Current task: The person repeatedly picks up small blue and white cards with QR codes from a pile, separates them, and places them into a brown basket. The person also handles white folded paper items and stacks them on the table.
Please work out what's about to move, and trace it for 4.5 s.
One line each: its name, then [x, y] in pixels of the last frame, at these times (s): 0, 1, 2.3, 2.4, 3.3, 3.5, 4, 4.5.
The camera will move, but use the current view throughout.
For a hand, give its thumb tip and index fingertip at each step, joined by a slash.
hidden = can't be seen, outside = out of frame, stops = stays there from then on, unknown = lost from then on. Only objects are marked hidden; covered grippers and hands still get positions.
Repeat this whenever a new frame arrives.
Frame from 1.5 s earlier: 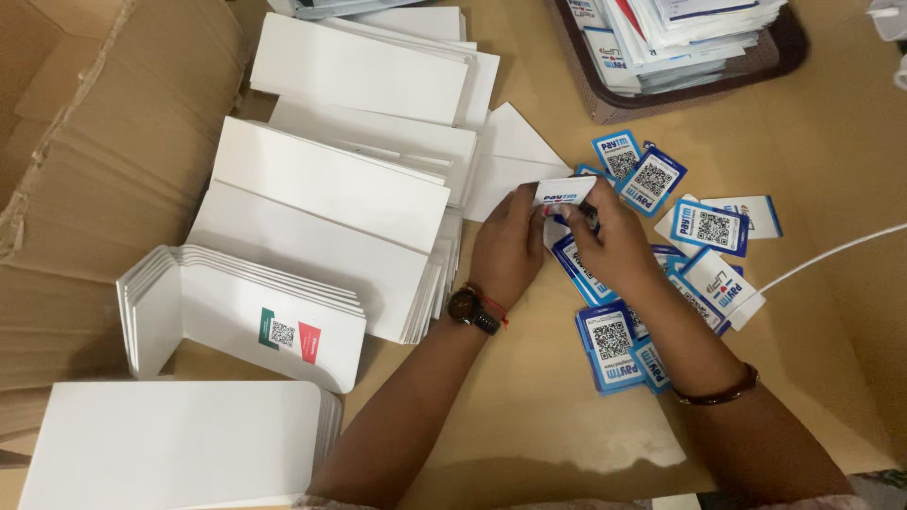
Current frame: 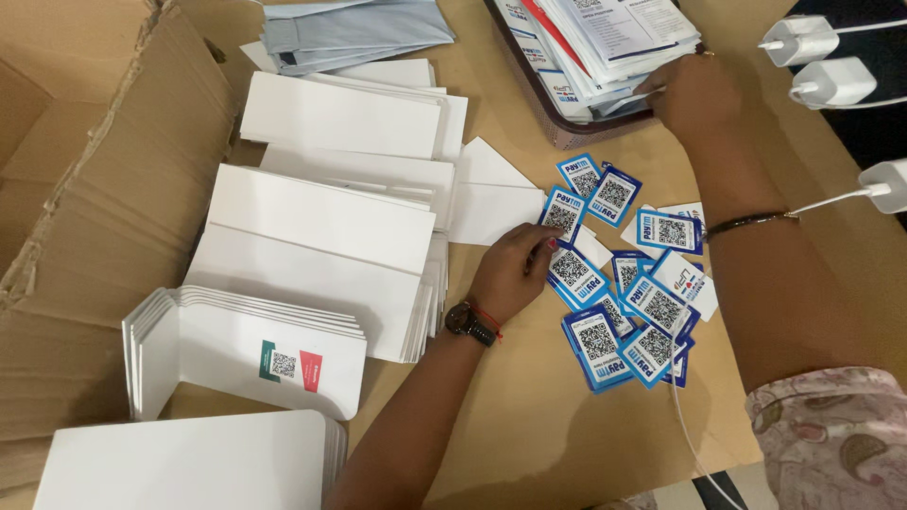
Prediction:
small stack of blue and white QR cards: [667, 231] [667, 231] [635, 199] [633, 203] [637, 219] [641, 223] [656, 189] [590, 205]
loose pile of blue and white QR cards: [624, 319] [624, 319] [610, 298] [609, 298] [615, 290] stops
left hand: [551, 245]/[561, 232] [580, 192]/[587, 186] [649, 330]/[642, 269] [637, 310]/[635, 261] [620, 282]/[594, 222] [623, 282]/[593, 219] [604, 270]/[600, 214] [562, 225]/[560, 189]
right hand: [651, 103]/[643, 91] [650, 112]/[637, 102] [625, 194]/[649, 162] [632, 198]/[644, 169] [613, 231]/[626, 208] [620, 229]/[624, 211] [647, 179]/[643, 179] [577, 224]/[574, 211]

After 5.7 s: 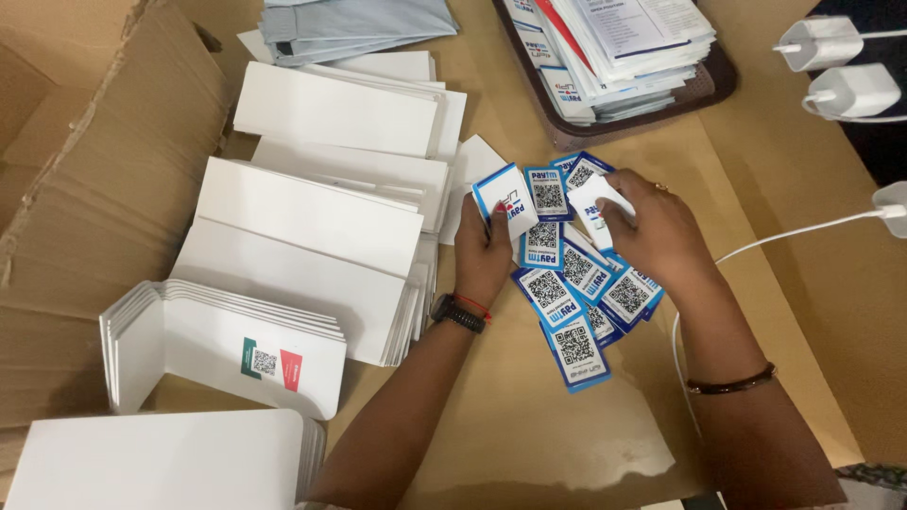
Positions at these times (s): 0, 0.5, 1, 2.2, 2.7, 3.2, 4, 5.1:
small stack of blue and white QR cards: [506, 200] [526, 197] [528, 198] [511, 182] [606, 34] outside hidden hidden
small stack of blue and white QR cards: [560, 187] [560, 187] [560, 187] [560, 187] [560, 187] [560, 187] [560, 187] [587, 196]
left hand: [502, 208]/[498, 193] [516, 203]/[514, 191] [515, 216]/[511, 190] [476, 180]/[498, 170] [545, 219]/[549, 199] [540, 220]/[551, 200] [536, 224]/[543, 202] [565, 221]/[543, 181]
right hand: [596, 207]/[599, 188] [538, 194]/[541, 172] [536, 209]/[536, 187] [559, 174]/[545, 165] [618, 38]/[631, 18] [543, 10]/outside [575, 58]/[574, 53] [580, 183]/[602, 166]

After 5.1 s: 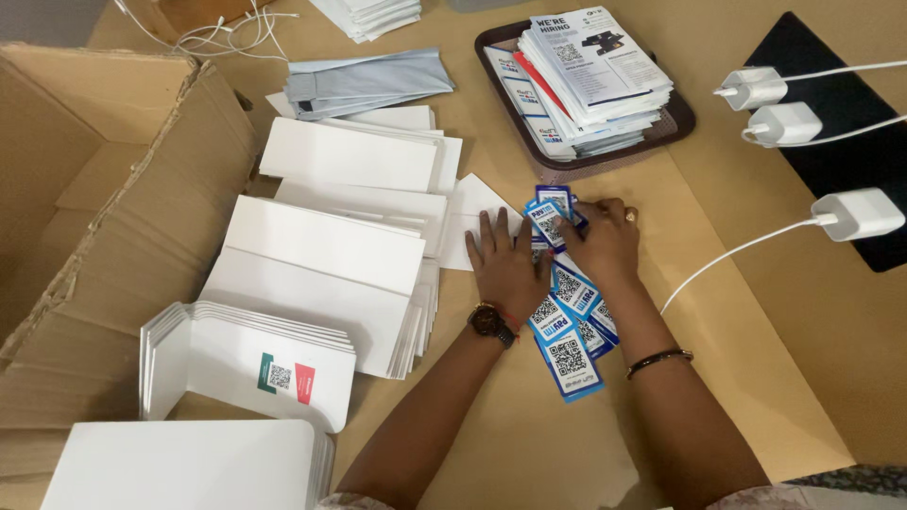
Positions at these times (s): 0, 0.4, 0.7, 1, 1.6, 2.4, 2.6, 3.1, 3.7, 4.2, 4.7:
small stack of blue and white QR cards: [550, 221] [549, 209] [547, 216] [546, 218] [556, 227] [571, 223] [573, 223] [583, 230] [516, 231] [499, 231] [512, 246]
left hand: [546, 254]/[525, 220] [549, 253]/[529, 215] [557, 257]/[525, 220] [556, 262]/[526, 221] [559, 263]/[533, 226] [580, 277]/[559, 240] [583, 273]/[561, 238] [578, 270]/[562, 229] [489, 205]/[518, 200] [467, 197]/[525, 194] [493, 194]/[531, 215]
right hand: [558, 221]/[577, 206] [545, 222]/[572, 208] [545, 226]/[568, 218] [548, 222]/[568, 218] [554, 219]/[573, 202] [566, 223]/[593, 214] [563, 220]/[592, 214] [578, 221]/[582, 205] [504, 263]/[504, 201] [495, 254]/[494, 214] [504, 291]/[502, 193]

